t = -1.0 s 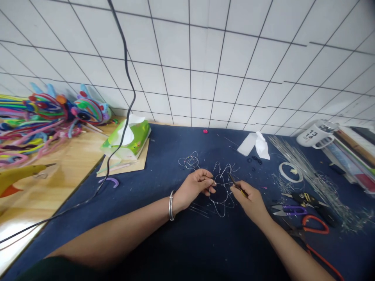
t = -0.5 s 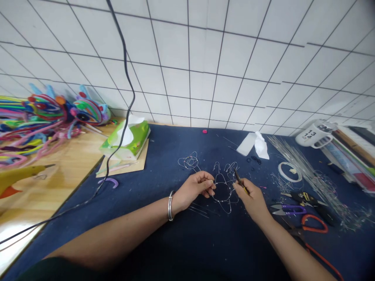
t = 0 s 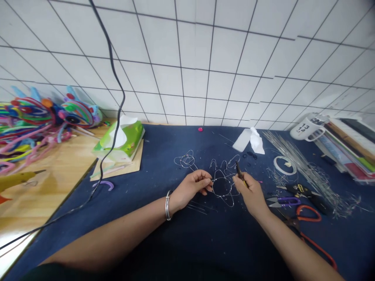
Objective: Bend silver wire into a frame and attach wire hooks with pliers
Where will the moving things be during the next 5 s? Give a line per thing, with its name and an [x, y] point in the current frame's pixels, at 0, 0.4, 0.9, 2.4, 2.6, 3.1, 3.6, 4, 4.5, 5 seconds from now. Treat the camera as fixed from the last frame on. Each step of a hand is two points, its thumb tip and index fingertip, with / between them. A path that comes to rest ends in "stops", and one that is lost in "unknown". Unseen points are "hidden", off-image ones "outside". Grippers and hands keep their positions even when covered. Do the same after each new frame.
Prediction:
silver wire ring frame with loops: [223, 187] [226, 184] [222, 187] [216, 199] [215, 202] [215, 204] [214, 184] [216, 185] [214, 183] [203, 186]
yellow-handled pliers: [241, 175] [246, 172] [242, 175] [235, 183] [231, 185] [230, 187] [233, 178] [233, 180] [233, 180] [236, 178]
left hand: [210, 180]/[211, 179] [211, 185]/[211, 183] [215, 189]/[218, 191] [213, 187]/[218, 189] [213, 187]/[216, 192] [215, 193]/[218, 195] [206, 176]/[208, 180] [207, 179]/[209, 181] [207, 178]/[208, 178] [203, 174]/[205, 178]
right hand: [236, 180]/[237, 183] [241, 179]/[240, 181] [237, 182]/[236, 185] [230, 189]/[231, 192] [228, 191]/[228, 193] [226, 191]/[226, 194] [231, 185]/[231, 187] [230, 186]/[229, 188] [231, 186]/[230, 188] [234, 183]/[234, 187]

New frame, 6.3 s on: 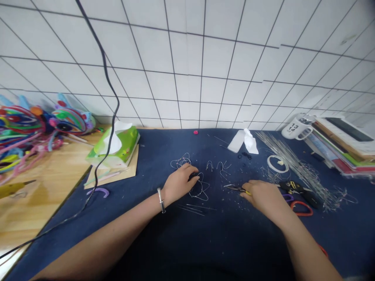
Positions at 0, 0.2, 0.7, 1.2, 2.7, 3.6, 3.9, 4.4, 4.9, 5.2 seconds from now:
silver wire ring frame with loops: [199, 188] [199, 188] [199, 188] [199, 188] [199, 188] [197, 187] [199, 190] [204, 180] [202, 174] [194, 186]
yellow-handled pliers: [240, 189] [235, 189] [226, 192] [227, 189] [225, 192] [225, 188] [226, 186] [234, 181] [230, 184] [228, 188]
small silver wire hook: [227, 186] [223, 185] [212, 188] [211, 183] [213, 181] [214, 179] [216, 177] [224, 173] [223, 176] [220, 178]
left hand: [199, 177]/[201, 172] [206, 183]/[210, 177] [209, 188]/[209, 190] [205, 187]/[204, 183] [204, 183]/[205, 186] [189, 185]/[180, 191] [192, 186]/[188, 194] [195, 174]/[196, 181] [194, 169]/[194, 175] [192, 170]/[194, 178]
right hand: [244, 193]/[247, 193] [238, 193]/[241, 192] [229, 195]/[230, 193] [229, 193]/[229, 189] [222, 196]/[224, 196] [223, 192]/[226, 193] [225, 190]/[226, 191] [231, 185]/[232, 186] [227, 188]/[229, 189] [224, 191]/[225, 193]

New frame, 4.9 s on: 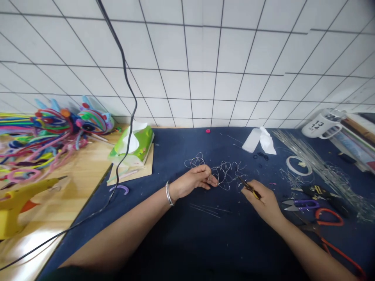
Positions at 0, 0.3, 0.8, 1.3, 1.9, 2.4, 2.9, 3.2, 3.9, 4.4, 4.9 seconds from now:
silver wire ring frame with loops: [220, 176] [214, 188] [223, 198] [234, 184] [236, 185] [232, 187] [231, 187] [228, 186] [229, 185] [230, 183] [232, 186]
yellow-handled pliers: [249, 187] [248, 192] [253, 190] [257, 184] [261, 177] [252, 182] stops
small silver wire hook: [240, 179] [238, 180] [245, 178] [248, 176] [249, 169] [239, 176] [236, 177] hidden hidden hidden hidden
left hand: [211, 171]/[211, 177] [209, 172]/[210, 180] [220, 193]/[224, 184] [231, 181]/[230, 177] [236, 176]/[234, 171] [234, 177]/[233, 175] [233, 177]/[232, 176] [231, 177]/[234, 177] [233, 177]/[238, 181] [235, 178]/[238, 180] [236, 179]/[237, 183]
right hand: [246, 191]/[247, 193] [243, 195]/[244, 198] [250, 193]/[249, 194] [254, 188]/[253, 190] [260, 181]/[261, 183] [253, 186]/[253, 187] stops

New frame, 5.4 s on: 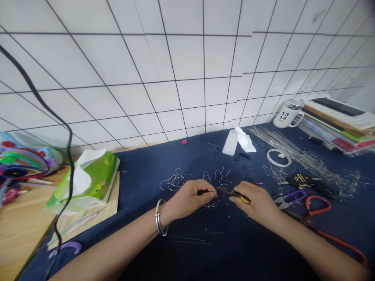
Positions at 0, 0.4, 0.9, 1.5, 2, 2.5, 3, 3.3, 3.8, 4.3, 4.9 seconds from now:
silver wire ring frame with loops: [210, 201] [211, 199] [207, 196] [208, 201] [208, 206] [207, 209] [205, 210] [204, 209] [202, 214] [204, 204] [203, 203]
yellow-handled pliers: [234, 193] [234, 194] [241, 183] [232, 192] [232, 195] [230, 199] [230, 201] [230, 199] [228, 202] [229, 197] [230, 198]
left hand: [216, 195]/[217, 199] [215, 194]/[216, 200] [212, 187]/[214, 193] [215, 193]/[215, 198] [213, 199]/[215, 204] [212, 203]/[215, 207] [211, 206]/[214, 211] [212, 204]/[214, 209] [212, 210]/[211, 214] [213, 198]/[214, 199] [213, 196]/[215, 197]
right hand: [234, 198]/[237, 199] [235, 198]/[236, 196] [240, 190]/[240, 185] [234, 197]/[234, 193] [234, 199]/[234, 196] [232, 203]/[233, 200] [232, 205]/[236, 205] [229, 204]/[233, 203] [229, 208]/[232, 205] [228, 203]/[235, 205] [228, 203]/[235, 206]

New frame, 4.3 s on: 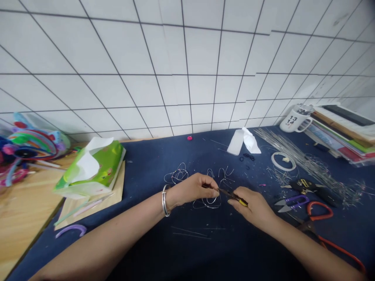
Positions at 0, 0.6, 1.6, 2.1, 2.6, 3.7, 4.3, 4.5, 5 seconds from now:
silver wire ring frame with loops: [209, 200] [209, 199] [206, 204] [206, 199] [206, 193] [212, 194] [219, 196] [220, 192] [214, 190]
yellow-handled pliers: [233, 196] [234, 196] [232, 199] [233, 195] [242, 189] [240, 191] [241, 190] [241, 191] [238, 193]
left hand: [219, 194]/[220, 196] [219, 193]/[220, 194] [216, 200]/[216, 202] [215, 193]/[216, 195] [215, 187]/[216, 189] [217, 189]/[216, 185] [216, 183]/[220, 184] [212, 179]/[218, 183] [213, 182]/[211, 176]
right hand: [232, 201]/[239, 204] [232, 201]/[239, 204] [234, 202]/[237, 203] [234, 200]/[236, 199] [242, 195]/[244, 193] [239, 196]/[246, 200] [242, 196]/[246, 198] [241, 197]/[244, 198] [237, 198]/[242, 200]

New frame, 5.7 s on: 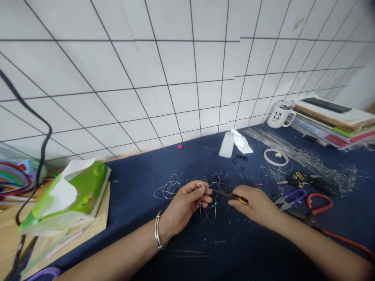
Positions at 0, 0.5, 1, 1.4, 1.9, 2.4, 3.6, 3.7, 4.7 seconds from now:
silver wire ring frame with loops: [209, 201] [210, 203] [211, 210] [212, 211] [213, 212] [210, 213] stops
left hand: [204, 189]/[208, 187] [207, 191]/[211, 191] [212, 196]/[213, 201] [212, 196]/[212, 197] [211, 196]/[210, 198] [212, 199]/[209, 197] [210, 196]/[207, 195] [210, 197]/[208, 195] [212, 202]/[207, 197]

